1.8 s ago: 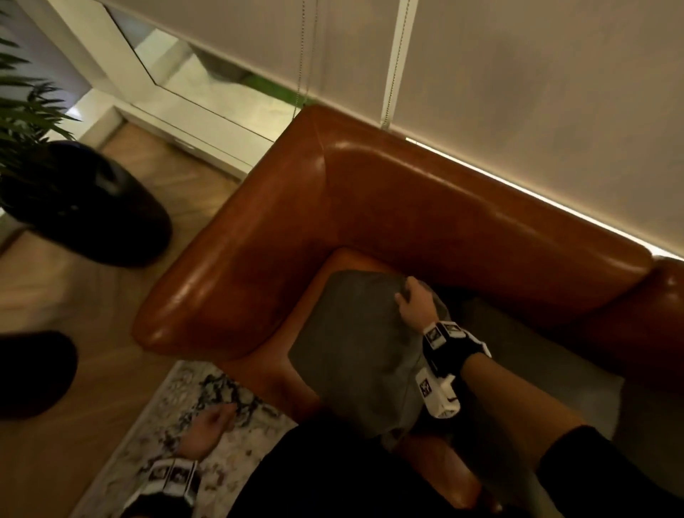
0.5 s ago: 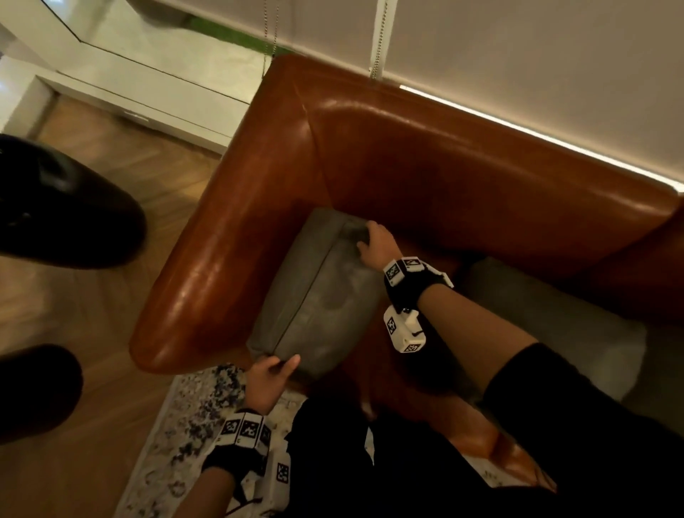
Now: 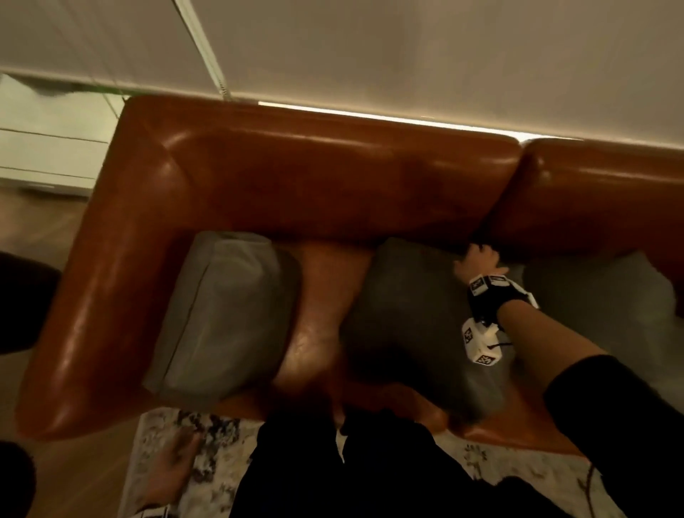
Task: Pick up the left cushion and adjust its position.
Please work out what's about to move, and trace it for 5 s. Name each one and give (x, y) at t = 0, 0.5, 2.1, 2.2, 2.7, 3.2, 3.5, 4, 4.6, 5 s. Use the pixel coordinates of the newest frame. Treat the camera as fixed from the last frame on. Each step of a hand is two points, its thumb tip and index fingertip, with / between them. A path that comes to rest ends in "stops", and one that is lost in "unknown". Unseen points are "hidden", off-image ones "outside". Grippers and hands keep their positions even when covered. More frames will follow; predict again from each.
grey fabric cushion: (425, 323) (428, 325) (391, 255) (391, 256) (375, 254) stops
grey fabric cushion: (601, 310) (601, 310) (601, 310) (601, 310) (563, 325) (570, 342) (660, 344) outside (647, 249) (596, 267)
grey fabric cushion: hidden (680, 398) (680, 398) (680, 398) (680, 398) (680, 398) (680, 398) (680, 398) (615, 397) (664, 408)
right hand: (455, 261)/(472, 246) (484, 275)/(495, 264) (496, 256)/(494, 253) (492, 264)/(491, 258) (634, 249)/(651, 246) (645, 297)/(636, 283) outside outside (626, 322)/(618, 312) outside

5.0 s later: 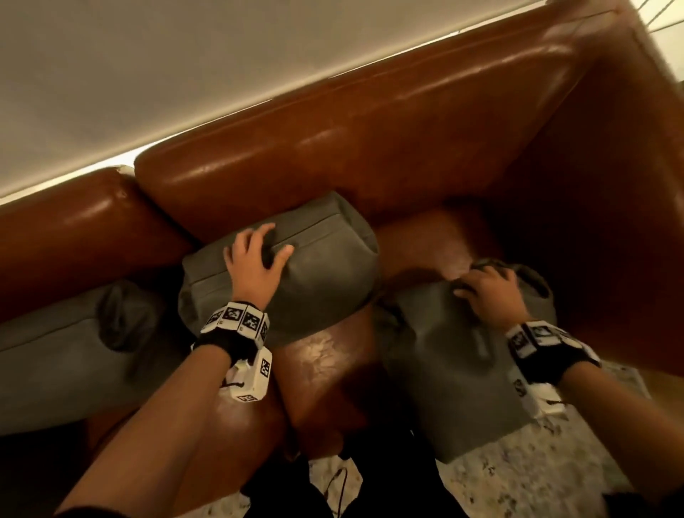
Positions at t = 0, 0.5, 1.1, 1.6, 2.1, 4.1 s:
grey fabric cushion: (283, 272) (325, 261) stops
grey fabric cushion: (462, 358) (612, 306) (526, 249) (512, 263) (523, 287) (526, 295)
left hand: (288, 247)/(273, 226) (312, 246)/(296, 220) (359, 223)/(351, 200) (368, 243)/(349, 199) (353, 292)/(334, 207) (398, 362)/(399, 355)
right hand: (458, 291)/(457, 283) (656, 302)/(659, 304) (560, 230)/(570, 205) (588, 244)/(597, 253) (570, 288)/(577, 279) (652, 399)/(640, 387)

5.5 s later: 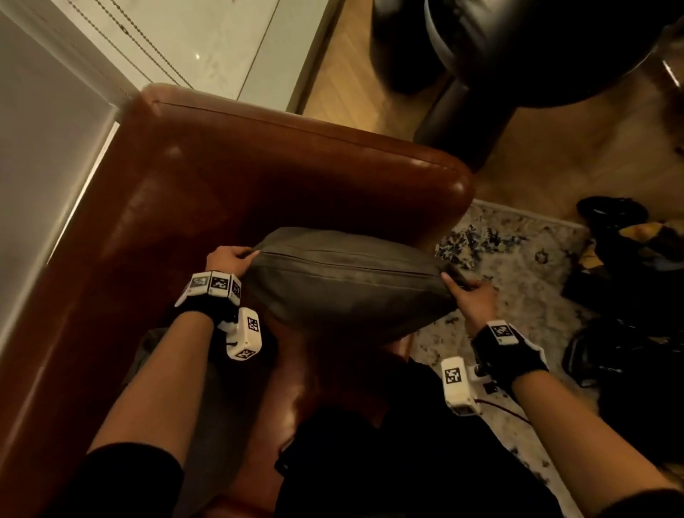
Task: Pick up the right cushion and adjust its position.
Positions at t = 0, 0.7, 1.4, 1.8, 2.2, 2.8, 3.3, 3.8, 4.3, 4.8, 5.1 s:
grey fabric cushion: (351, 282) (346, 295) (380, 299) (339, 304) (341, 301) (319, 297) (326, 295) (321, 297) (293, 298) (364, 323) (290, 318)
left hand: (258, 251)/(248, 251) (233, 260)/(242, 264) (235, 255)/(248, 241) (245, 282)/(232, 266) (245, 274)/(241, 301) (218, 262)/(220, 277) (210, 263)/(201, 265) (204, 262)/(208, 273) (161, 255)/(163, 276) (290, 258)/(292, 274) (188, 258)/(178, 263)
right hand: (441, 273)/(450, 283) (461, 284)/(444, 286) (309, 257)/(299, 271) (399, 294)/(395, 283) (432, 306)/(436, 299) (414, 278)/(429, 307) (441, 259)/(437, 282) (430, 269)/(440, 292) (434, 276)/(437, 299) (295, 283)/(296, 252) (338, 270)/(327, 266)

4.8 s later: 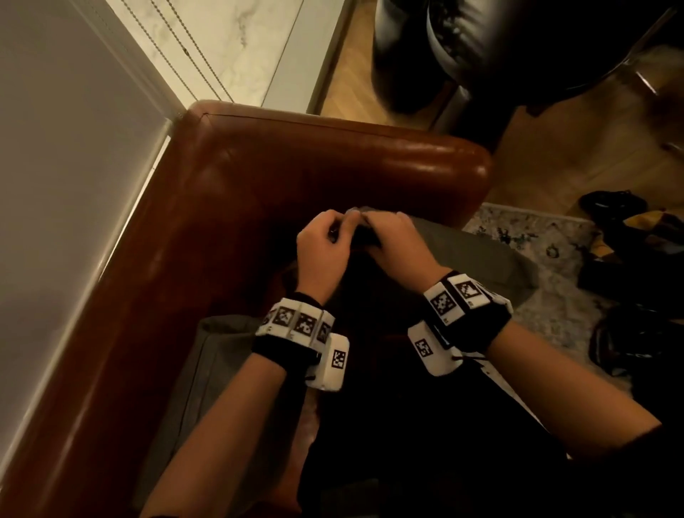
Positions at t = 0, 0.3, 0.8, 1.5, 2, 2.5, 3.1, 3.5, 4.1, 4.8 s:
grey fabric cushion: (422, 272) (368, 253) (343, 232) (384, 261) (381, 265) (374, 263) (375, 264) (358, 262) (364, 258) (358, 257)
left hand: (355, 213)/(354, 232) (245, 237)/(231, 248) (375, 225)/(366, 234) (314, 237)/(306, 243) (274, 222)/(282, 248) (270, 233)/(273, 239) (271, 228)/(270, 237) (253, 236)/(255, 258) (260, 226)/(260, 249) (237, 235)/(238, 253)
right hand: (353, 244)/(351, 218) (410, 204)/(402, 200) (437, 209)/(447, 196) (464, 240)/(478, 244) (493, 234)/(491, 264) (474, 242)/(468, 250) (482, 231)/(473, 248) (510, 222)/(499, 237) (475, 234)/(476, 240) (468, 217)/(482, 243)

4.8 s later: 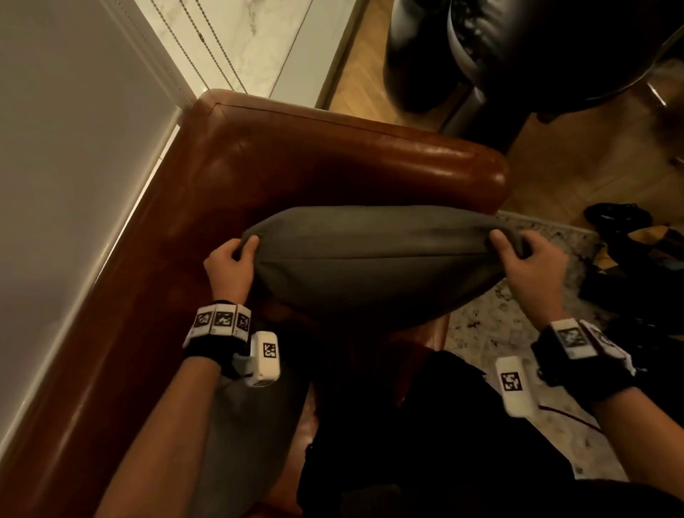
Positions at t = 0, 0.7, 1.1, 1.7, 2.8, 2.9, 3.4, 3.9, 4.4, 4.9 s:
grey fabric cushion: (376, 265) (381, 258) (389, 242) (383, 242) (373, 251) (368, 248) (372, 252) (373, 250) (373, 248) (370, 253)
left hand: (251, 235)/(251, 254) (316, 280)/(276, 242) (349, 245)/(326, 192) (365, 252)/(388, 193) (275, 201)/(266, 212) (286, 193)/(284, 206) (268, 200)/(272, 224) (278, 194)/(277, 214) stops
right hand: (494, 230)/(506, 257) (317, 290)/(309, 269) (421, 285)/(379, 252) (399, 313)/(387, 319) (477, 230)/(468, 257) (452, 229)/(449, 251) (475, 228)/(475, 258) (481, 225)/(484, 255) (422, 209)/(430, 200) (426, 244)/(432, 228)

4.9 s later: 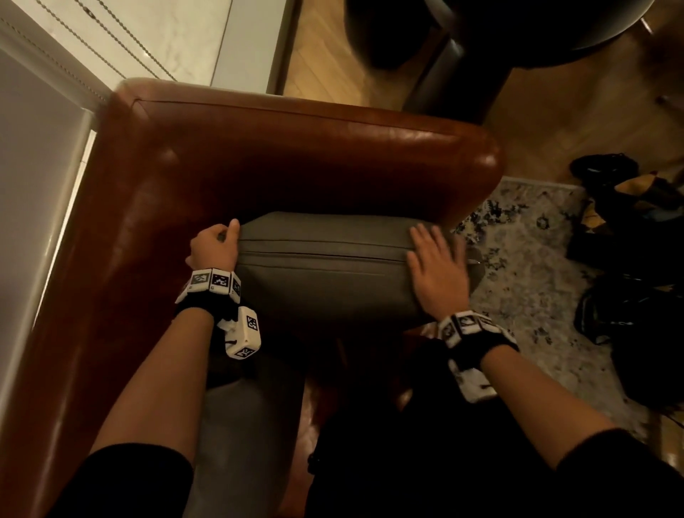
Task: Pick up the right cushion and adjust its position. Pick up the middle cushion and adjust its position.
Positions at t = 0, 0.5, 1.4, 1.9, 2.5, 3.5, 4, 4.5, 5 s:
grey fabric cushion: (240, 429) (240, 429) (240, 429) (240, 429) (240, 429) (240, 429) (240, 429) outside outside
grey fabric cushion: (351, 269) (350, 271) (350, 271) (343, 272) (344, 273) (350, 274) (333, 270) stops
left hand: (232, 215)/(235, 240) (207, 234)/(213, 261) (213, 211)/(217, 230) (422, 280)/(424, 260) (206, 256)/(203, 271) (197, 251)/(189, 251) unknown
right hand: (412, 252)/(417, 229) (487, 241)/(474, 270) (470, 235)/(466, 249) (477, 235)/(471, 249) (467, 272)/(468, 279) (458, 231)/(459, 227) (195, 381)/(201, 364) (248, 412)/(255, 396) (287, 427)/(283, 416)

